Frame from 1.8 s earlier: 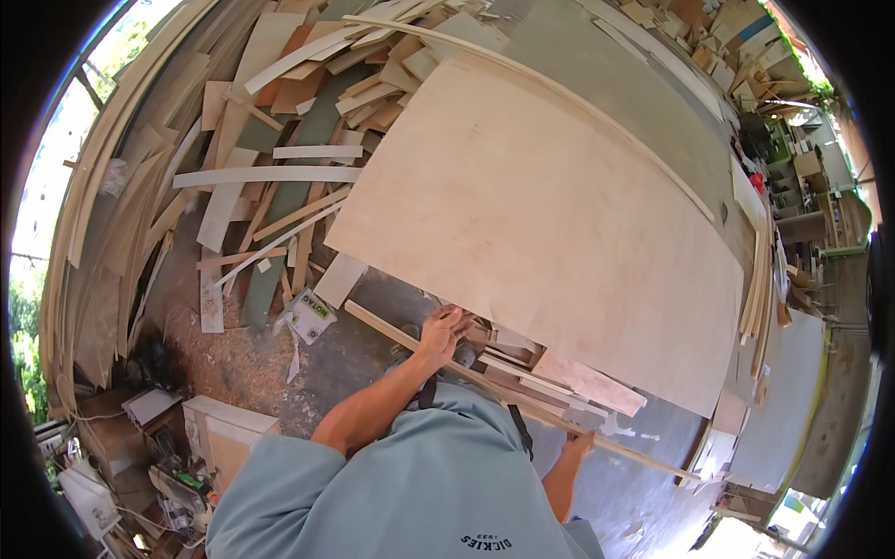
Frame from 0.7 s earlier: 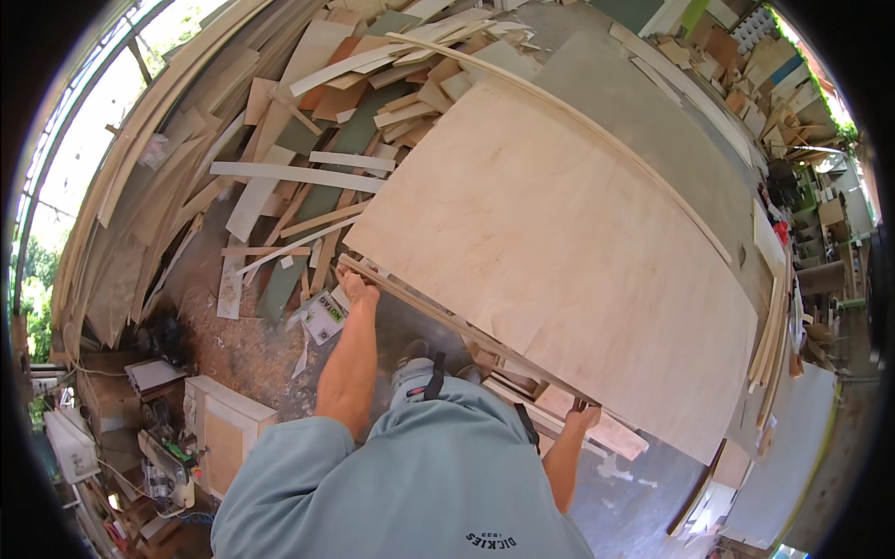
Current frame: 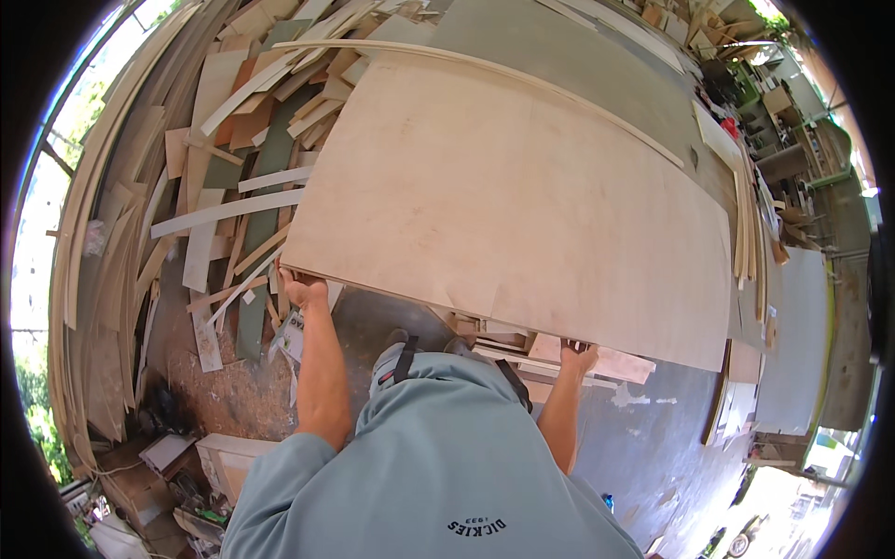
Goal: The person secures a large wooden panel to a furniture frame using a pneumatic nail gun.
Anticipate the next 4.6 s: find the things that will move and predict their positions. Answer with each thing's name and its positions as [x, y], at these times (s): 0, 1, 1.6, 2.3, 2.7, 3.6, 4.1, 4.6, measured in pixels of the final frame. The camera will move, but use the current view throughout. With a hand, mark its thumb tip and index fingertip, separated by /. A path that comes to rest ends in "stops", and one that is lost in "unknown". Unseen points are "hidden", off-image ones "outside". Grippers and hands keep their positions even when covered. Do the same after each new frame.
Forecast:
large plywood panel: [517, 203] [526, 209] [513, 206] [518, 206] [515, 207] [491, 210] [488, 201] [494, 202]
left hand: [280, 268]/[277, 259] [280, 265]/[280, 257] [283, 267]/[281, 259] [282, 266]/[283, 257] [281, 267]/[281, 257] [299, 260]/[289, 260] stops
right hand: [598, 339]/[592, 332] [599, 343]/[595, 334] [606, 343]/[597, 330] [608, 344]/[595, 329] [608, 344]/[596, 325] [613, 337]/[601, 321] stops

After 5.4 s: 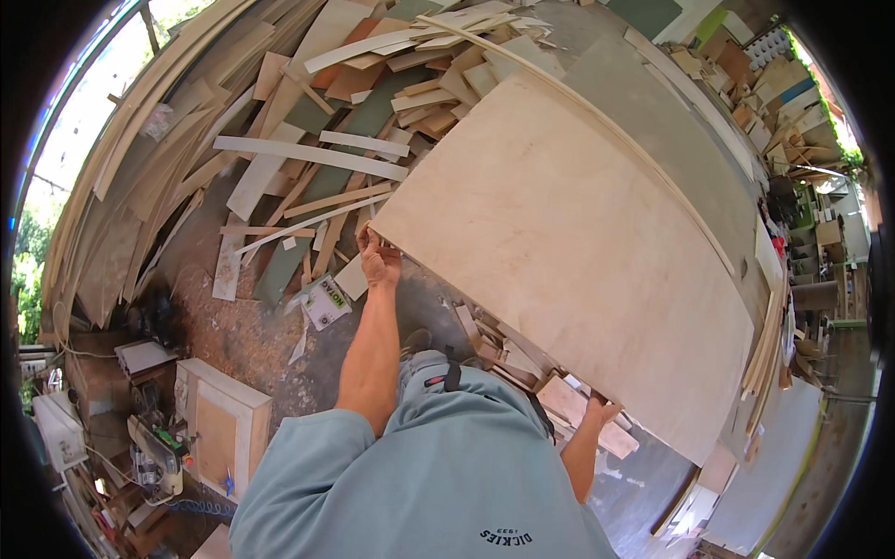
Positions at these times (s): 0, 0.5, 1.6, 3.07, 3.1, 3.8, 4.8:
large plywood panel: [576, 249] [585, 249] [603, 269] [611, 285] stops
left hand: [369, 230]/[367, 225] [364, 226]/[363, 220] [504, 339]/[514, 333] [508, 331]/[523, 332] [508, 331]/[523, 332] [510, 332]/[527, 334] [416, 274]/[436, 269]

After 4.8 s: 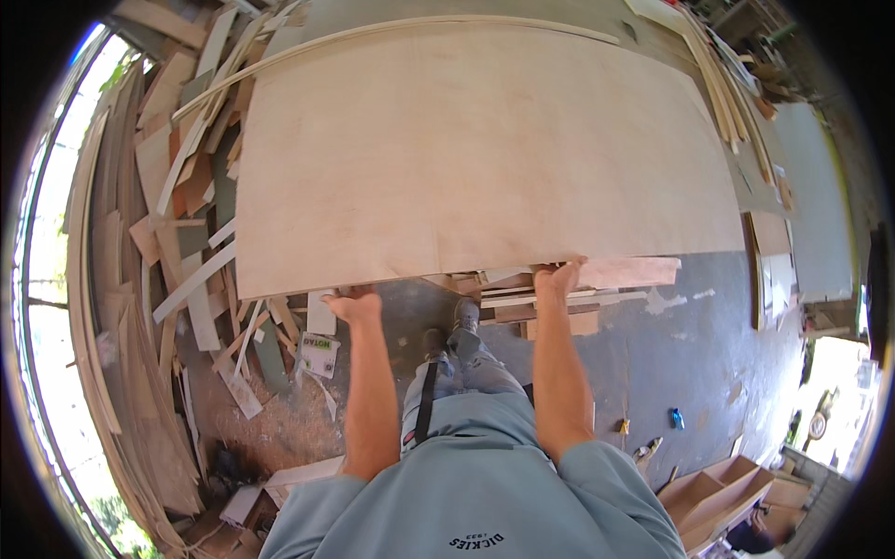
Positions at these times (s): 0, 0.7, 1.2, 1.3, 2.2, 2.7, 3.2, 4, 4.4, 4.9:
large plywood panel: [482, 151] [481, 150] [484, 148] [484, 148] [484, 148] [481, 151] [483, 150] [484, 148] [495, 151] [516, 134]
left hand: [320, 289]/[334, 271] [241, 298]/[246, 286] [245, 292]/[246, 288] [245, 291]/[246, 287] [247, 286]/[246, 280] [368, 272]/[379, 265] [394, 265]/[396, 262] [394, 262]/[397, 260] [383, 263]/[388, 257] [353, 241]/[359, 241]
right hand: [587, 257]/[574, 243] [592, 259]/[577, 246] [592, 260]/[578, 247] [592, 260]/[577, 248] [593, 261]/[578, 248] [592, 259]/[577, 245] [589, 259]/[578, 248] [442, 271]/[441, 271] [431, 275]/[425, 271] [495, 408]/[493, 407]

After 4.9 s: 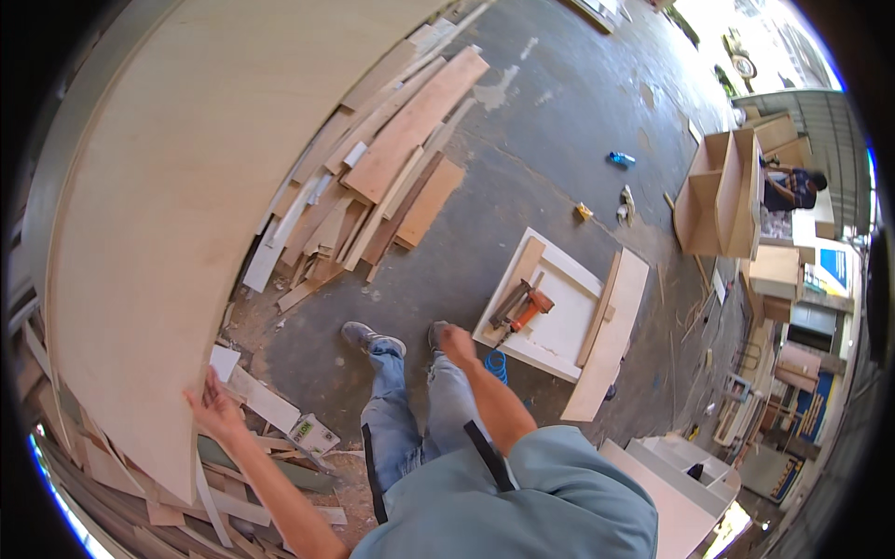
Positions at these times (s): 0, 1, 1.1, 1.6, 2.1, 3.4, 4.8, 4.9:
long thin wooden strip: hidden [245, 167] [250, 188] [258, 253] hidden hidden hidden hidden
large plywood panel: [175, 161] [169, 158] [172, 167] [165, 191] stops
orange pneumatic nail gun: [526, 307] [536, 307] [540, 308] [528, 283] [257, 317] [230, 315] stops
left hand: [185, 389]/[194, 377] [167, 396]/[173, 389] [171, 395]/[178, 387] [201, 365]/[205, 356] [215, 359]/[220, 353] stops
right hand: [442, 336]/[442, 336] [531, 317]/[532, 317] [535, 321]/[538, 321] [530, 307]/[521, 285] [275, 359]/[280, 347] [250, 353]/[255, 339] stops

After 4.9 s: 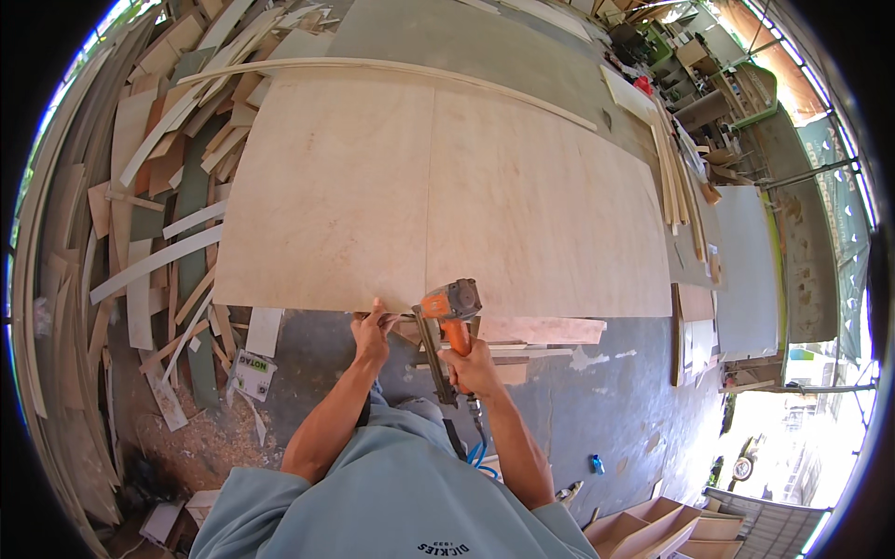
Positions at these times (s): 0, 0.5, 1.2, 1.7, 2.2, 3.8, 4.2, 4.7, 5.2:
long thin wooden strip: hidden hidden hidden hidden hidden [491, 319] [497, 324] [522, 354] [522, 354]
large plywood panel: [454, 191] [453, 194] [481, 202] [481, 202] [481, 202] [483, 216] [485, 225] [515, 246] [515, 246]
orange pneumatic nail gun: [449, 320] [500, 351] [563, 382] [562, 393] [556, 415] [513, 449] [516, 442] [531, 430] [497, 440]
left hand: [378, 300]/[373, 298] [370, 299]/[389, 302] [496, 419]/[500, 366] [498, 429]/[505, 386] [519, 383]/[519, 385] [394, 285]/[403, 288] [400, 291]/[404, 291] [451, 385]/[451, 386] [436, 399]/[443, 413]
right hand: [442, 352]/[446, 350] [487, 376]/[488, 375] [552, 399]/[547, 380] [553, 409]/[546, 408] [544, 431]/[542, 428] [499, 467]/[500, 458] [501, 462]/[504, 448] [519, 448]/[516, 446] [493, 449]/[490, 438]

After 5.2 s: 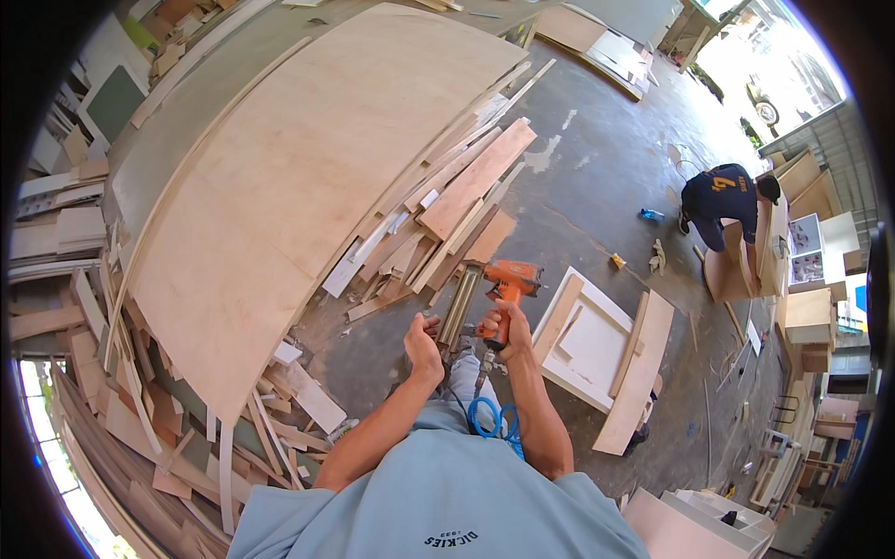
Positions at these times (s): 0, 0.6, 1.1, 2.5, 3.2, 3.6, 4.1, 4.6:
large plywood panel: [287, 175] [287, 175] [287, 175] [287, 175] [238, 249] [238, 252] [229, 246] [234, 237]
orange pneumatic nail gun: [498, 291] [512, 280] [545, 295] [492, 280] [369, 281] [320, 294] [280, 350] [254, 393]
left hand: [417, 315]/[438, 318] [402, 320]/[430, 318] [420, 329]/[445, 322] [277, 424]/[277, 417] [264, 410]/[257, 404] [256, 406]/[251, 404] [258, 406]/[251, 402] [263, 404]/[254, 399]
right hand: [502, 301]/[493, 295] [506, 295]/[507, 299] [535, 312]/[534, 316] [495, 300]/[499, 297] [383, 307]/[388, 298] [346, 317]/[348, 311] [304, 375]/[307, 370] [274, 416]/[267, 402]

